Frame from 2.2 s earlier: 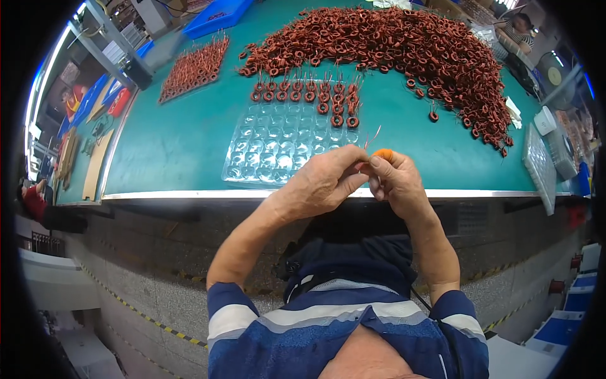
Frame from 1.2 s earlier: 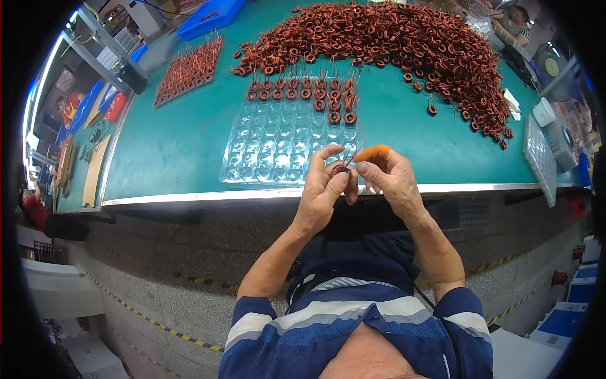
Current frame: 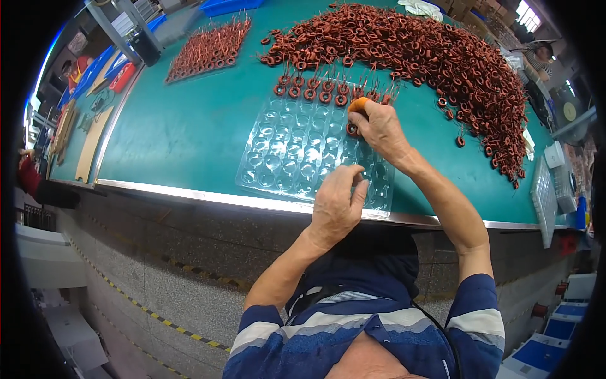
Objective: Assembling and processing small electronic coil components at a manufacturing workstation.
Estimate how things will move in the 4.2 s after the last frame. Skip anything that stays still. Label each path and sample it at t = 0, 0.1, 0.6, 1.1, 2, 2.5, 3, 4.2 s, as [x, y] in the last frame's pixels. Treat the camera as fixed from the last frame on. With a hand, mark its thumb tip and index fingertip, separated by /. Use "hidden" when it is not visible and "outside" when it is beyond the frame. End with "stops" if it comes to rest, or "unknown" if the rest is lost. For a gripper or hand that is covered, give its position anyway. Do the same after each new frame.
copper-wound ring coil: [460, 142] [460, 142] [432, 153] [388, 170] [388, 183] [387, 194] [378, 190] [381, 188]
left hand: [363, 183]/[359, 170] [362, 184]/[359, 171] [364, 184]/[362, 176] [395, 179]/[395, 157] [393, 190]/[395, 177] [390, 196]/[394, 186] [389, 194]/[388, 181] [389, 196]/[390, 181]
right hand: [352, 113]/[354, 110] [355, 110]/[358, 101] [455, 140]/[454, 131] [399, 185]/[405, 157] [410, 192]/[403, 177] [404, 184]/[394, 173] [411, 197]/[413, 192] [412, 190]/[399, 188]

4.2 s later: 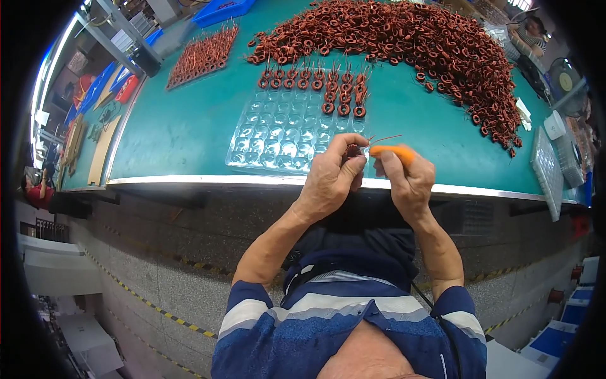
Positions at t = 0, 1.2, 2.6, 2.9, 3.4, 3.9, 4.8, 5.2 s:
copper-wound ring coil: [353, 152] [368, 158] [360, 167] [358, 165] [313, 89] [316, 96] stops
copper-wound ring coil: hidden hidden hidden hidden hidden hidden [411, 104] [375, 136]
left hand: [364, 159]/[365, 146] [372, 161]/[372, 150] [364, 162]/[372, 162] [363, 162]/[365, 159] [330, 151]/[326, 137] [325, 152]/[324, 143] [368, 146]/[367, 122] [374, 138]/[375, 130]
right hand: [385, 152]/[374, 152] [388, 155]/[376, 162] [380, 156]/[378, 148] [371, 151]/[376, 131] [313, 79]/[320, 64] [416, 75]/[420, 61] [415, 93]/[413, 96] [391, 126]/[392, 127]

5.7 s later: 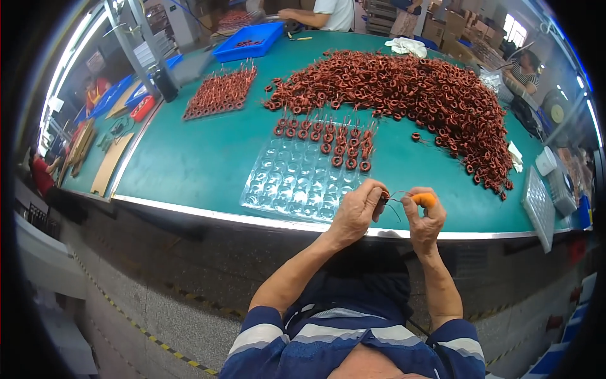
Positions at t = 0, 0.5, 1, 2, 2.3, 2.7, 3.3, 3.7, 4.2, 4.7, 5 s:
copper-wound ring coil: [383, 196] [389, 205] [381, 202] [384, 205] [377, 212] [382, 224] [361, 221] [367, 215] [368, 222] [372, 222] [366, 221]
left hand: [381, 189]/[385, 194] [387, 196]/[389, 198] [389, 210]/[391, 192] [389, 211]/[390, 198] [383, 215]/[383, 207] [389, 225]/[392, 219] [366, 222]/[376, 216] [369, 226]/[369, 203] [361, 233]/[369, 223] [375, 230]/[370, 216] [370, 222]/[373, 203]
right hand: [404, 197]/[410, 201] [413, 199]/[409, 194] [402, 212]/[405, 209] [403, 204]/[392, 203] [405, 201]/[394, 205] [407, 202]/[400, 204] [399, 196]/[391, 195] [381, 208]/[375, 215] [381, 212]/[375, 221] [389, 217]/[384, 223] [385, 215]/[382, 202]

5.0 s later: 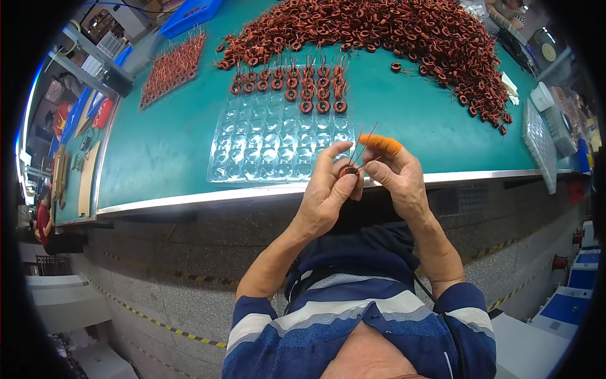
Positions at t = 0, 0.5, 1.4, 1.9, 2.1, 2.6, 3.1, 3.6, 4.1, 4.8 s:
copper-wound ring coil: [347, 174] [344, 169] [289, 105] stops
copper-wound ring coil: hidden hidden hidden hidden hidden [458, 103] [384, 144] [370, 167] [347, 152] [355, 169]
left hand: [353, 175]/[354, 150] [349, 166]/[356, 159] [300, 155]/[294, 145] [282, 157]/[282, 151] [292, 156]/[290, 149] [295, 154]/[293, 150] [386, 148]/[385, 133] [358, 151]/[369, 150] [353, 155]/[357, 139] [357, 171]/[357, 159]
right hand: [369, 163]/[365, 148] [364, 163]/[369, 144] [285, 94]/[294, 89] [350, 88]/[350, 74] [444, 97]/[447, 90] [460, 86]/[458, 84] [409, 135]/[398, 133] [383, 176]/[383, 167] [388, 156]/[385, 142] [390, 158]/[378, 164]

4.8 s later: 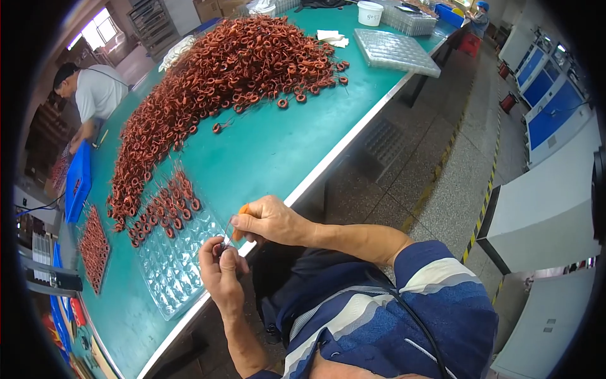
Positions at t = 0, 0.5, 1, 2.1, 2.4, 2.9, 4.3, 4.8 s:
copper-wound ring coil: [220, 250] [223, 252] [235, 243] [226, 256] [218, 263] [151, 235] stops
copper-wound ring coil: [217, 128] [217, 128] [217, 128] [217, 128] [217, 128] [217, 128] [199, 134] [198, 205]
left hand: [222, 250]/[220, 239] [237, 245]/[236, 234] [244, 240]/[236, 232] [234, 246]/[238, 237] [231, 251]/[222, 243] [187, 265]/[179, 262] [190, 264]/[187, 262] [200, 222]/[199, 213]
right hand: [232, 222]/[235, 230] [241, 221]/[243, 228] [243, 222]/[247, 230] [237, 242]/[231, 227] [222, 241]/[220, 234] [148, 229]/[152, 222] [210, 131]/[210, 123] [222, 194]/[205, 187]

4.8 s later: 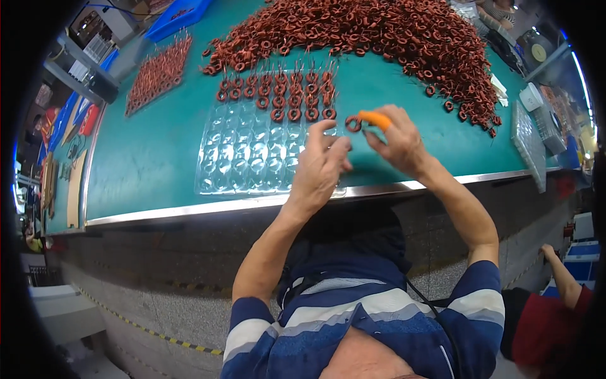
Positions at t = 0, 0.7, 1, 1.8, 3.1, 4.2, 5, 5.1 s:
copper-wound ring coil: [353, 124] [343, 166] [355, 177] [324, 173] [349, 199] [371, 205] hidden hidden
left hand: [342, 139]/[339, 129] [346, 162]/[342, 147] [363, 181]/[371, 164] [323, 174]/[326, 156] [344, 198]/[348, 193] [362, 212]/[372, 192] [344, 208]/[349, 197] [347, 209]/[351, 197]
right hand: [369, 132]/[364, 115] [365, 176]/[367, 165] [383, 169]/[387, 164] [344, 184]/[342, 172] [366, 199]/[370, 191] [380, 196]/[371, 194] [369, 193]/[360, 199] [369, 192]/[361, 199]

